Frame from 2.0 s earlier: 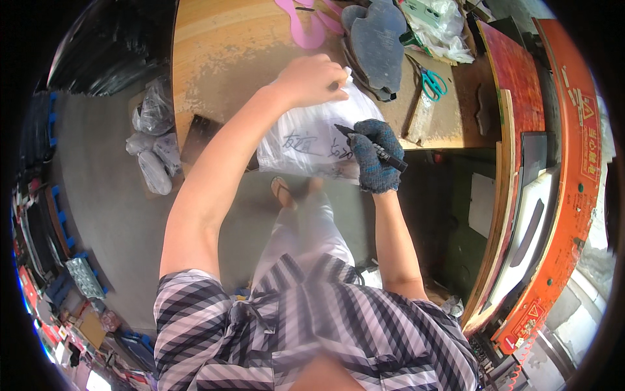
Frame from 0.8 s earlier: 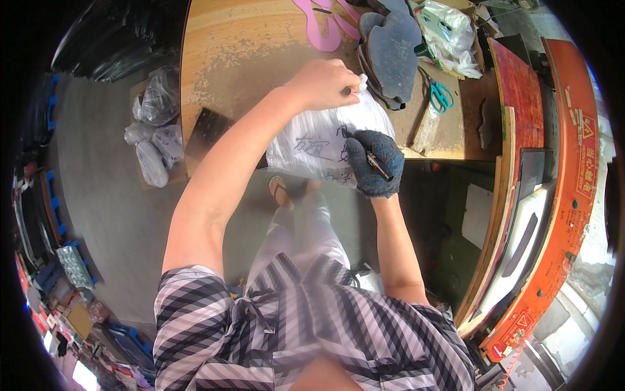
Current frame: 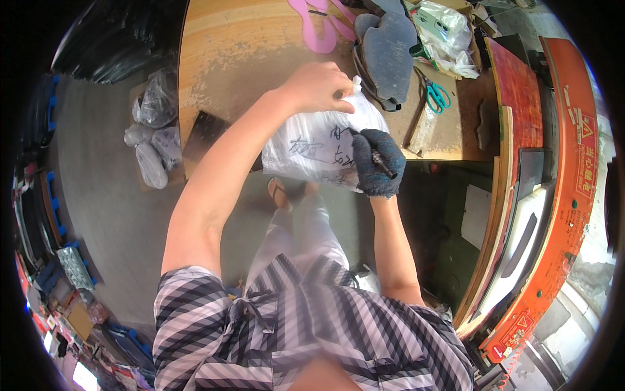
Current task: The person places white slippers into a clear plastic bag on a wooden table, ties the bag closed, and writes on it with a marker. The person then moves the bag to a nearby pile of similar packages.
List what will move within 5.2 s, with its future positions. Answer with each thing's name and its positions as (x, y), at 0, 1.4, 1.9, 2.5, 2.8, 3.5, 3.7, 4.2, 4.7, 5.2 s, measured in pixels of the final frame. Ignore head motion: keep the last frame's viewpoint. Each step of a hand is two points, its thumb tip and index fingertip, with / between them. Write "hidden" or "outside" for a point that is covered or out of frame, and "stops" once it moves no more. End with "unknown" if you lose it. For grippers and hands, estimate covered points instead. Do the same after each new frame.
tied plastic bag of white slippers: (322, 137) (323, 137) (323, 136) (323, 136) (323, 137) (323, 137) (324, 137) (329, 140) (335, 144) (324, 132)
black marker: (376, 156) (382, 162) (372, 159) (378, 164) (377, 165) (381, 160) (391, 167) (392, 163) (422, 168) (390, 192)
left hand: (348, 110)/(353, 94) (347, 109)/(339, 97) (334, 110)/(311, 100) (335, 110)/(334, 97) (335, 109)/(320, 99) (332, 109)/(311, 100) (331, 109)/(310, 100) unknown
right hand: (358, 142)/(362, 137) (366, 147)/(368, 144) (356, 147)/(361, 138) (362, 150)/(365, 144) (360, 151)/(362, 145) (371, 147)/(374, 143) (373, 148)/(375, 147) (379, 148)/(380, 145) (416, 161)/(418, 150) (372, 182)/(380, 169)

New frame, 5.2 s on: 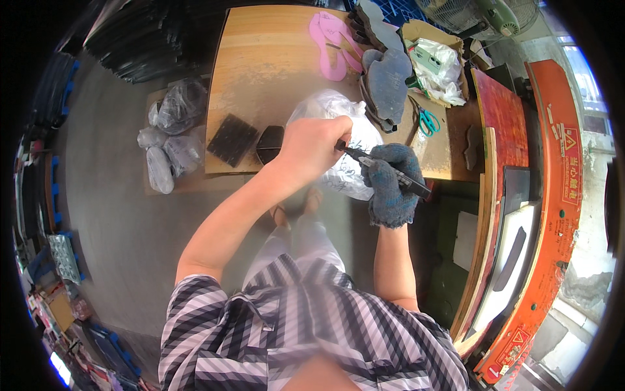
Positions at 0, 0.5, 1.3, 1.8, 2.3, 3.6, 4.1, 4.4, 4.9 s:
tied plastic bag of white slippers: (334, 142) (334, 142) (334, 142) (334, 142) (332, 151) (187, 227) (171, 210) (164, 207) (174, 195)
black marker: (387, 171) (385, 177) (377, 164) (433, 76) hidden hidden hidden hidden hidden
left hand: (335, 147)/(337, 141) (359, 191)/(348, 179) (375, 97)/(368, 130) (288, 171)/(284, 168) (299, 182)/(323, 166) (192, 299)/(196, 298) (161, 283)/(166, 281) (160, 281)/(165, 281) (153, 235)/(157, 235)
right hand: (374, 162)/(379, 156) (368, 176)/(363, 166) (380, 173)/(372, 187) (439, 84)/(449, 72) (344, 107)/(345, 106) (197, 207)/(202, 204) (189, 195)/(194, 192) (184, 194)/(188, 192) (200, 189)/(205, 190)

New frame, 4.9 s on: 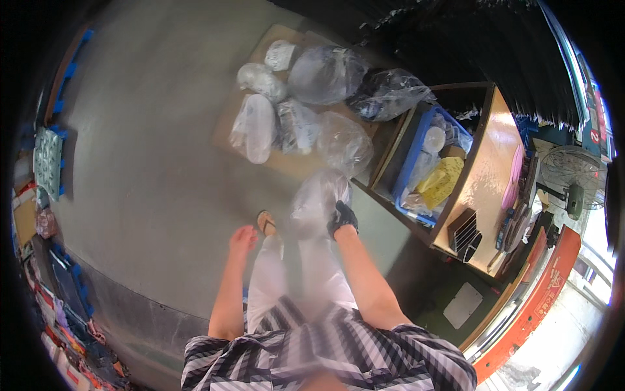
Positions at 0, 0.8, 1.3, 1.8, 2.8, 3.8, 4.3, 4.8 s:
tied plastic bag of white slippers: (319, 202) (341, 189) (342, 196) (326, 176) (339, 170) (335, 149) stops
empty clear plastic bag: (343, 143) (343, 143) (342, 145) (217, 164) (219, 183) (340, 215) (409, 283) (408, 311)
left hand: (251, 229)/(252, 228) (309, 173)/(299, 165) (328, 148)/(326, 147) (182, 180)/(180, 179) (210, 213)/(214, 210) (333, 239)/(345, 231) (438, 312)/(435, 311) (421, 321)/(435, 300)
right hand: (337, 202)/(339, 203) (361, 205)/(362, 208) (355, 218)/(355, 218) (335, 184)/(340, 185) (348, 164)/(352, 163) (351, 231)/(349, 222) (423, 333)/(423, 321) (425, 324)/(426, 315)

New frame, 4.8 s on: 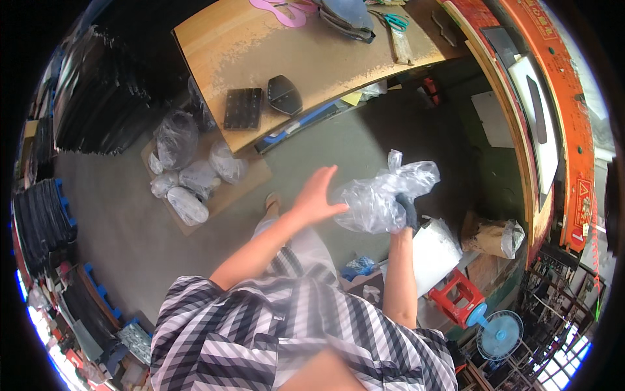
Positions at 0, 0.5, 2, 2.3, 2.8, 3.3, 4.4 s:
empty clear plastic bag: (386, 197) (278, 164) (380, 70) stops
dark rectangular sheet: (537, 108) (537, 108) (537, 108) (537, 108) (545, 100) (554, 104) (520, 134)
left hand: (345, 208)/(334, 171) (269, 172)/(268, 175) (439, 129)/(439, 127) (519, 125)/(522, 121) (524, 114)/(538, 120) (543, 106)/(547, 110) (479, 162)/(483, 161)
right hand: (398, 196)/(391, 185) (339, 193)/(337, 191) (381, 259)/(380, 258) (402, 261)/(400, 259) (365, 254)/(359, 249) (392, 249)/(384, 245) (507, 171)/(505, 160)

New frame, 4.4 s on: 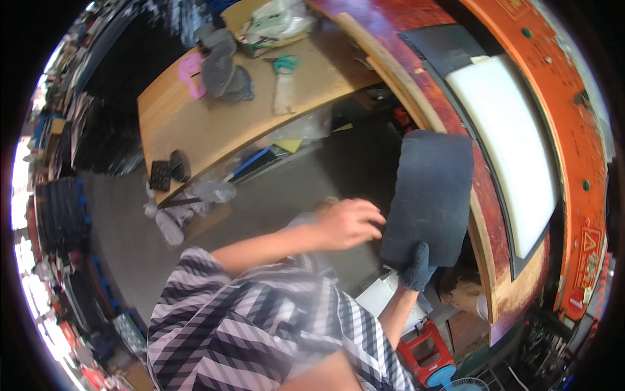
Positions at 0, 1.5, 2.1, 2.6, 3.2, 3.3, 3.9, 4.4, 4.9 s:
dark rectangular sheet: (430, 198) (287, 51) (263, 40) (263, 40) (263, 40) (263, 40) (263, 40) (311, 60) (299, 52)
left hand: (369, 235)/(375, 234) (212, 111)/(213, 110) (229, 93)/(231, 104) (227, 95)/(223, 110) (223, 93)/(225, 107) (220, 92)/(221, 106) (235, 82)/(209, 84) (254, 88)/(245, 78) (250, 83)/(215, 74)
right hand: (421, 247)/(432, 229) (309, 94)/(312, 100) (269, 87)/(268, 91) (261, 98)/(264, 99) (254, 59)/(258, 63) (253, 54)/(252, 61) (254, 59)/(253, 64) (330, 76)/(343, 69) (293, 65)/(296, 54)

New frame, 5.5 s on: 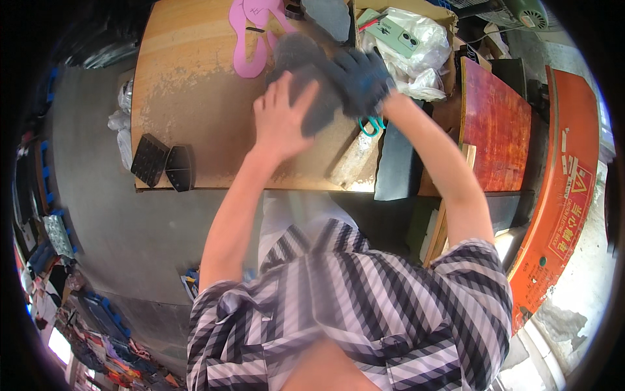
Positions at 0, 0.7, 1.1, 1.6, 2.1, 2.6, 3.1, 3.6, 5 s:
grey sole-shaped cutting die: (311, 86) (357, 161) (353, 161) (353, 161) hidden hidden hidden hidden hidden
grey sole-shaped cutting die: hidden (292, 86) (300, 79) (328, 87) (379, 155) (363, 154) hidden hidden hidden
grey sole-shaped cutting die: hidden hidden hidden hidden (299, 88) (301, 83) (368, 140) (353, 157) hidden
blue sole-shaped cutting die: hidden hidden hidden hidden hidden hidden (303, 94) (303, 90) (379, 160)
left hand: (311, 136)/(318, 86) (337, 180)/(352, 159) (326, 117)/(284, 80) (319, 137)/(322, 90) (347, 169)/(364, 135) (322, 121)/(292, 83) (342, 167)/(365, 134) (326, 127)/(289, 93) (363, 156)/(373, 130)
right hand: (348, 97)/(323, 63) (368, 176)/(376, 141) (288, 41)/(297, 23) (331, 60)/(345, 62) (401, 138)/(405, 140) (303, 73)/(281, 63) (384, 138)/(378, 105) (339, 107)/(346, 86) (409, 168)/(409, 163)

